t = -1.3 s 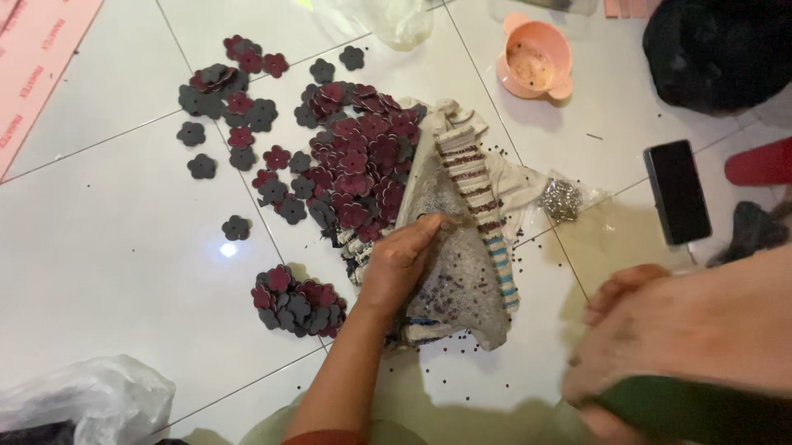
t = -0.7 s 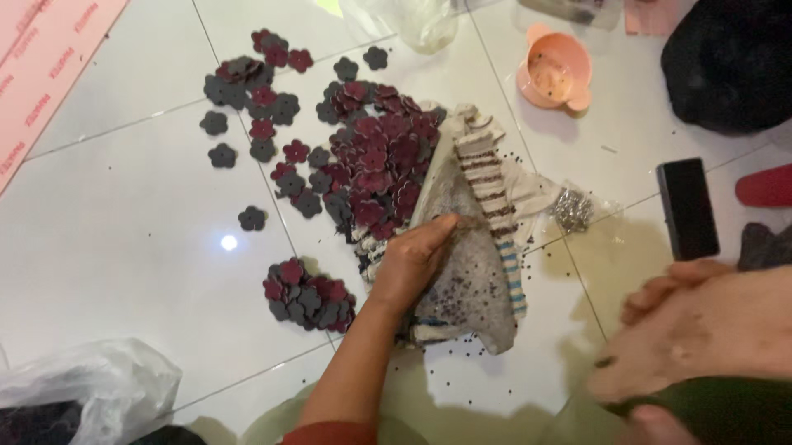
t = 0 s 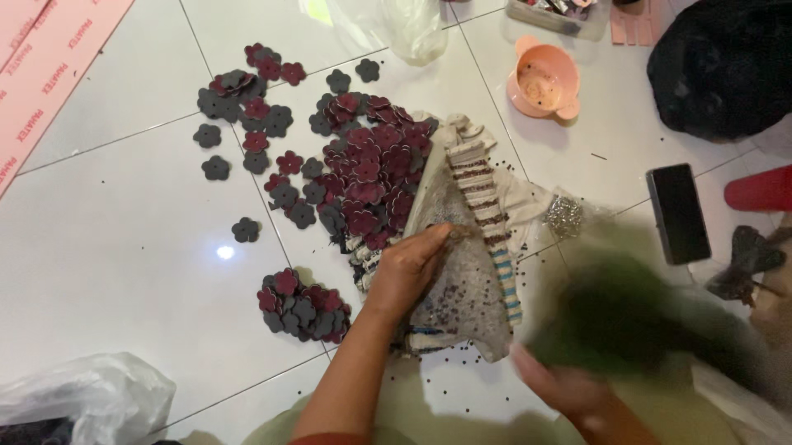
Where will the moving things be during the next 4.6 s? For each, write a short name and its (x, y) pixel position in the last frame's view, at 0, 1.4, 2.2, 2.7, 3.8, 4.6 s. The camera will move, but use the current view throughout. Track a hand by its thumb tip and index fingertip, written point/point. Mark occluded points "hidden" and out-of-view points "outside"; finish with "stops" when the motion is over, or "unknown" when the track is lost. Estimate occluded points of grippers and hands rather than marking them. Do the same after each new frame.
green shoe last: (625, 324) (504, 282) (496, 276) (493, 279) (488, 283) (495, 279)
metal hole punch: (455, 231) hidden (270, 253) (404, 237) (407, 221) hidden
maroon flower cutout: hidden hidden hidden (415, 245) (431, 248) hidden
left hand: (439, 250)/(444, 234) (408, 219)/(405, 202) (293, 278)/(277, 266) (424, 258)/(411, 244) (409, 227)/(418, 211) (432, 255)/(444, 236)
right hand: (496, 335)/(548, 269) (495, 337)/(531, 278) (490, 332)/(519, 276) (489, 337)/(529, 275) stops

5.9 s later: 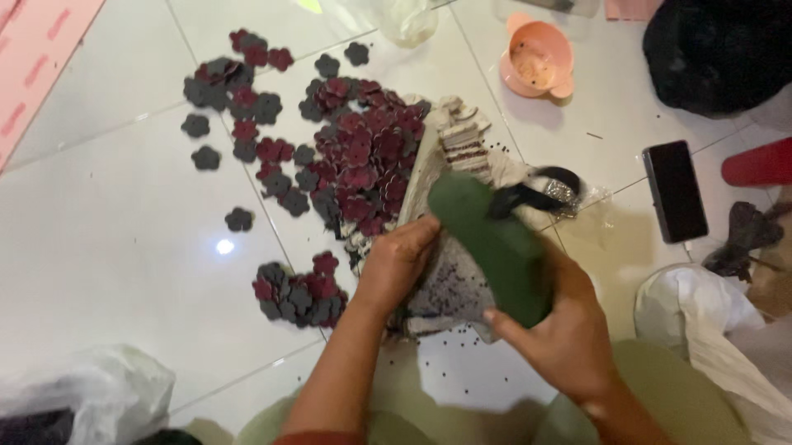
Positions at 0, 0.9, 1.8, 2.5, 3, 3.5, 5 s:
green shoe last: (495, 245) (481, 267) (499, 253) (495, 252) (494, 253) stops
metal hole punch: hidden (420, 212) (326, 187) (367, 230) (380, 205) (403, 206) hidden
maroon flower cutout: hidden hidden hidden (407, 242) (424, 229) (424, 229) hidden
left hand: (430, 241)/(443, 218) (419, 219)/(426, 207) (355, 209)/(339, 199) (393, 248)/(381, 245) (401, 210)/(392, 199) (406, 209)/(409, 193) (428, 236)/(436, 215)
right hand: (501, 320)/(547, 249) (490, 325)/(526, 259) (490, 309)/(526, 253) (486, 308)/(525, 248) (486, 310)/(525, 253) (484, 312)/(526, 252) (489, 325)/(531, 261)

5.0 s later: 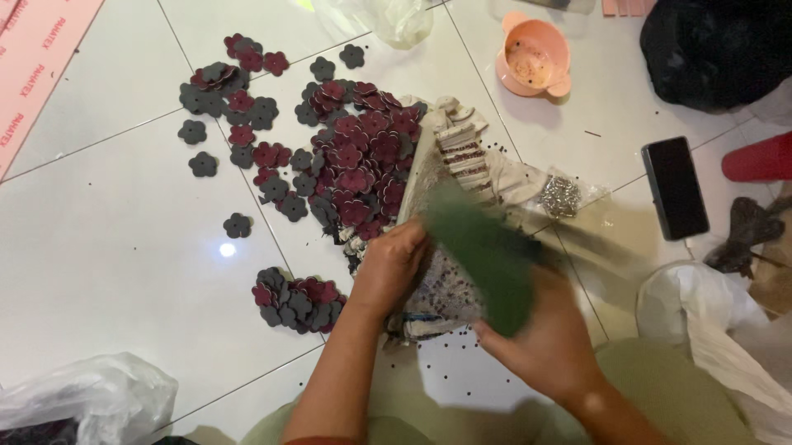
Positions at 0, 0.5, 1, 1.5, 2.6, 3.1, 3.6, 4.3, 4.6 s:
green shoe last: (489, 257) (651, 304) (640, 289) (484, 263) (542, 287) (515, 263) (519, 291) (528, 323) (532, 321)
metal hole punch: hidden (444, 221) (445, 221) (430, 214) (343, 241) hidden hidden (289, 280) (302, 270)
triangular gray board: (438, 266) (438, 266) (438, 266) (438, 266) (438, 266) (441, 247) (426, 267) (444, 307) (444, 307)
striped cloth: (467, 163) (467, 163) (467, 163) (467, 163) (467, 163) (471, 177) (471, 202) (501, 240) (501, 240)
heap of maroon flower cutouts: (365, 161) (365, 161) (365, 161) (365, 161) (365, 161) (365, 161) (365, 175) (388, 184) (388, 184)
left hand: (427, 238)/(434, 216) (430, 236)/(435, 218) (429, 238)/(430, 224) (425, 229)/(430, 212) (357, 242)/(344, 236) (400, 330)/(401, 324) (398, 340)/(396, 342) (305, 287)/(295, 283) (304, 271)/(297, 263)
right hand: (489, 326)/(530, 262) (505, 323)/(559, 236) (497, 326)/(546, 249) (488, 324)/(526, 257) (521, 349)/(563, 293) (520, 323)/(552, 254) (531, 355)/(555, 281) (544, 388)/(559, 310) (553, 388)/(564, 308)

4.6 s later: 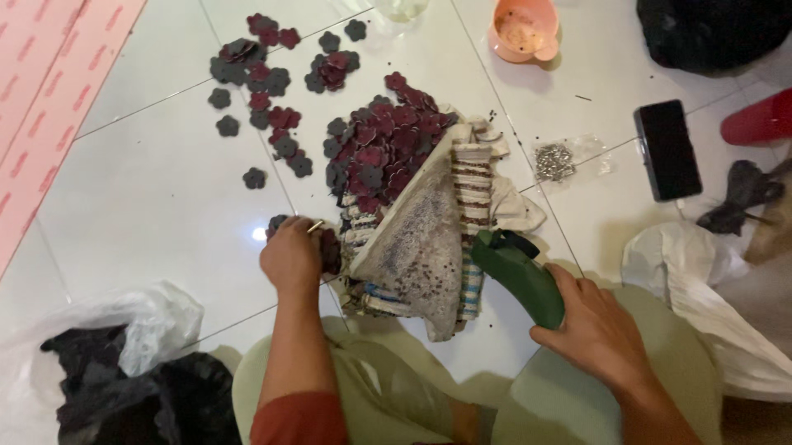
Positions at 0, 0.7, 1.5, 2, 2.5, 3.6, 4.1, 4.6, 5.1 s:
green shoe last: (521, 277) (517, 242) (520, 251) (520, 250) (519, 252) (471, 228) (462, 220) (500, 222) (476, 245)
metal hole punch: (314, 227) (389, 208) (393, 204) (395, 205) (397, 210) hidden hidden hidden (418, 197)
left hand: (316, 229)/(311, 222) (408, 209)/(398, 206) (390, 203)/(385, 193) (397, 207)/(394, 199) (406, 213)/(408, 205) (428, 222)/(429, 203) (430, 217)/(431, 197) (430, 218)/(433, 200) (415, 204)/(418, 195)
right hand: (537, 336)/(553, 265) (523, 301)/(547, 240) (525, 308)/(548, 245) (523, 309)/(550, 246) (524, 310)/(551, 247) (481, 293)/(514, 234) (482, 285)/(517, 213) (490, 291)/(528, 215) (486, 297)/(511, 226)

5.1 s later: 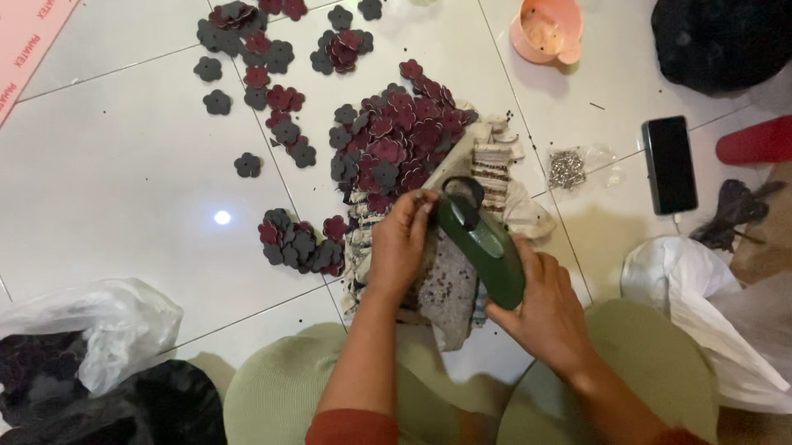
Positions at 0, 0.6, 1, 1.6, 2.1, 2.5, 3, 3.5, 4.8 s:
green shoe last: (483, 251) (499, 243) (515, 225) (470, 238) (465, 243) (466, 242) (478, 227) (497, 220) (501, 223)
metal hole punch: (427, 198) (422, 210) (462, 130) (517, 16) (507, 25) (505, 27) (428, 122) (347, 223) (393, 210)
left hand: (423, 204)/(426, 195) (424, 216)/(423, 192) (363, 177)/(363, 159) (525, 25)/(524, 12) (513, 31)/(513, 24) (512, 27)/(514, 15) (373, 128)/(367, 128) (358, 219)/(357, 210) (394, 208)/(396, 205)
right hand: (490, 305)/(521, 233) (495, 299)/(536, 237) (500, 278)/(549, 225) (456, 284)/(506, 229) (449, 291)/(499, 230) (451, 288)/(501, 231) (465, 270)/(513, 228) (481, 261)/(531, 218) (485, 265)/(536, 222)

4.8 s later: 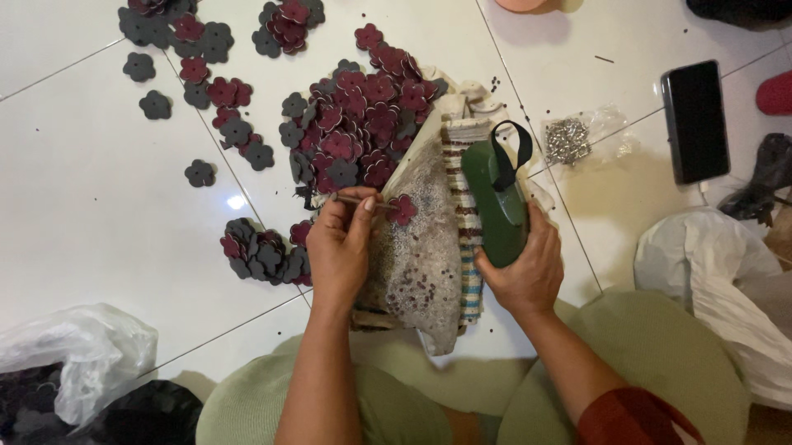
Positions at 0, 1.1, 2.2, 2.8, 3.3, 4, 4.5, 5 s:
green shoe last: (496, 203) (514, 201) (481, 219) (472, 233) (477, 229) (509, 199) (520, 215) (511, 217)
metal hole punch: (369, 203) hidden hidden (286, 172) (316, 214) (308, 210) (394, 187) (374, 180)
left hand: (369, 201)/(373, 196) (401, 221)/(418, 192) (416, 206)/(417, 196) (314, 177)/(326, 170) (312, 227)/(308, 219) (308, 223)/(299, 223) (396, 200)/(388, 197) (388, 189)/(378, 178)
right hand: (481, 250)/(535, 201) (491, 251)/(541, 199) (478, 300)/(518, 223) (474, 295)/(514, 225) (474, 290)/(511, 222) (478, 262)/(519, 214) (494, 260)/(535, 217) (485, 263)/(529, 218)

